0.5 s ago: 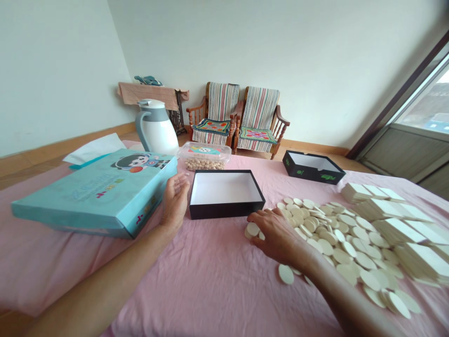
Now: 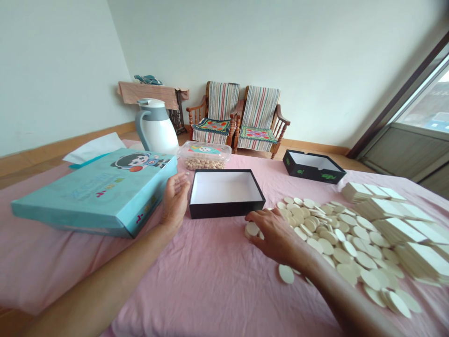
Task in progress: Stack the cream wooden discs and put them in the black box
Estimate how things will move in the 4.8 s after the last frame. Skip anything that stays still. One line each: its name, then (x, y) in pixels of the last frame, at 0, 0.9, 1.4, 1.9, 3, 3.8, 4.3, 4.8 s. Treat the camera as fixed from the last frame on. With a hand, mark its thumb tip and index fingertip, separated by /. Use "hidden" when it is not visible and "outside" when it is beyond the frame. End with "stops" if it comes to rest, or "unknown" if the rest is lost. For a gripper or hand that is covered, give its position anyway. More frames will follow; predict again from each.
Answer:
stack of cream wooden discs: (253, 229) (202, 186) stops
stack of cream wooden discs: hidden hidden hidden hidden (264, 241) (246, 247) (248, 247) (244, 242)
left hand: (189, 182)/(186, 175) (193, 187)/(195, 181) (193, 187)/(196, 182) (193, 188)/(196, 181) (196, 186)/(198, 180) stops
right hand: (253, 234)/(248, 225) (204, 190)/(204, 187) (209, 192)/(209, 186) (205, 190)/(204, 187) (270, 244)/(256, 235) (251, 246)/(242, 245) (250, 255)/(247, 251) (250, 247)/(246, 241)

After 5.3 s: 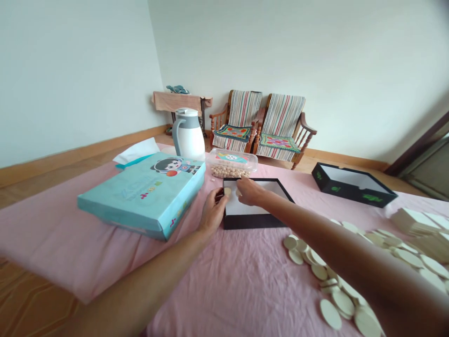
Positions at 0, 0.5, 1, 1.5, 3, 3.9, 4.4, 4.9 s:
stack of cream wooden discs: hidden hidden hidden hidden hidden (319, 234) (323, 253) (317, 251)
right hand: (241, 197)/(239, 192) (245, 201)/(245, 194) (241, 195)/(239, 192) (244, 198)/(240, 197) (279, 209)/(273, 213) (317, 237)/(312, 232) (326, 260)/(313, 243) (322, 260)/(308, 245)

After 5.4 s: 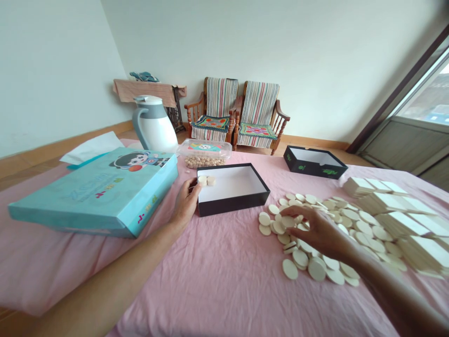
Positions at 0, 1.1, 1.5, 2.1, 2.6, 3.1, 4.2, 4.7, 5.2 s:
stack of cream wooden discs: (288, 222) (280, 225) (279, 224) (213, 184) (206, 190) (202, 187) stops
right hand: (290, 227)/(283, 216) (283, 231)/(274, 221) (281, 228)/(273, 219) (215, 188)/(215, 186) (213, 194)/(212, 189) (209, 197)/(206, 195) (223, 213)/(221, 206) (222, 195)/(213, 197) (213, 192)/(209, 194)

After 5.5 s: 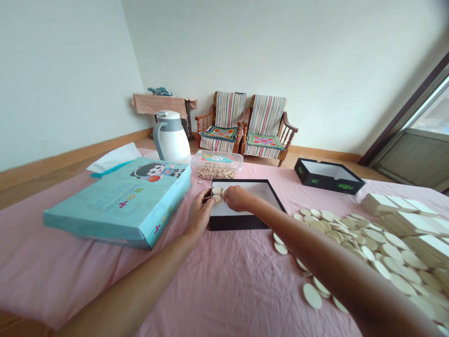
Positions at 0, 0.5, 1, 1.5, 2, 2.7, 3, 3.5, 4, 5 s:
stack of cream wooden discs: hidden hidden hidden hidden (296, 231) (296, 245) (291, 221) (227, 202) (226, 201) (223, 201)
right hand: (229, 201)/(226, 203) (227, 202)/(225, 204) (252, 197)/(243, 197) (291, 242)/(281, 238) (298, 238)/(290, 229) (301, 250)/(296, 245) (290, 226)/(287, 221) (229, 209)/(229, 199) (236, 210)/(236, 205) (232, 196)/(231, 193)

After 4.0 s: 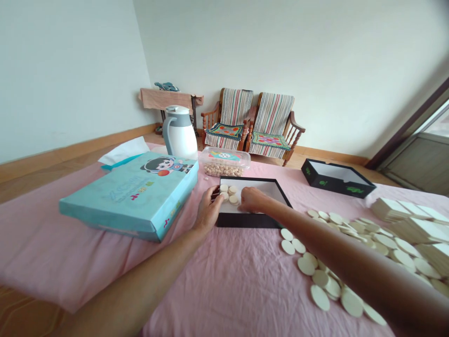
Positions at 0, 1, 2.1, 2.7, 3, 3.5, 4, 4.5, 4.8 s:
stack of cream wooden discs: hidden hidden (291, 234) (295, 237) (289, 233) (291, 235) (235, 194) (230, 195) (230, 196)
right hand: (243, 208)/(243, 203) (239, 194)/(238, 191) (300, 236)/(295, 240) (304, 246)/(291, 235) (298, 240)/(284, 231) (295, 241)/(287, 236) (234, 199)/(237, 194) (232, 196)/(234, 191) (233, 207)/(234, 194)

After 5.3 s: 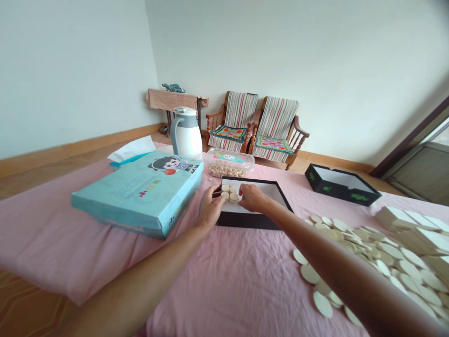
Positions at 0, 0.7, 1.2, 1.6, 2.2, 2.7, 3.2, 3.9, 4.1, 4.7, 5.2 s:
stack of cream wooden discs: hidden hidden hidden (300, 255) (300, 255) (300, 255) (300, 255) (307, 259) (312, 272) (284, 245) (268, 232)
left hand: (224, 197)/(224, 186) (224, 197)/(223, 185) (224, 197)/(223, 185) (224, 198)/(223, 186) (224, 197)/(223, 185) (224, 192)/(221, 183) (293, 259)/(301, 251) (319, 273)/(325, 263) (323, 291)/(345, 278) (291, 254)/(295, 250) (273, 238)/(276, 234)
right hand: (241, 203)/(239, 198) (246, 204)/(242, 206) (243, 200)/(238, 199) (250, 197)/(249, 204) (242, 204)/(232, 210) (294, 209)/(285, 209) (352, 224)/(342, 222) (349, 227)/(339, 225) (349, 228)/(338, 225) (340, 232)/(330, 229) (335, 233)/(327, 231)

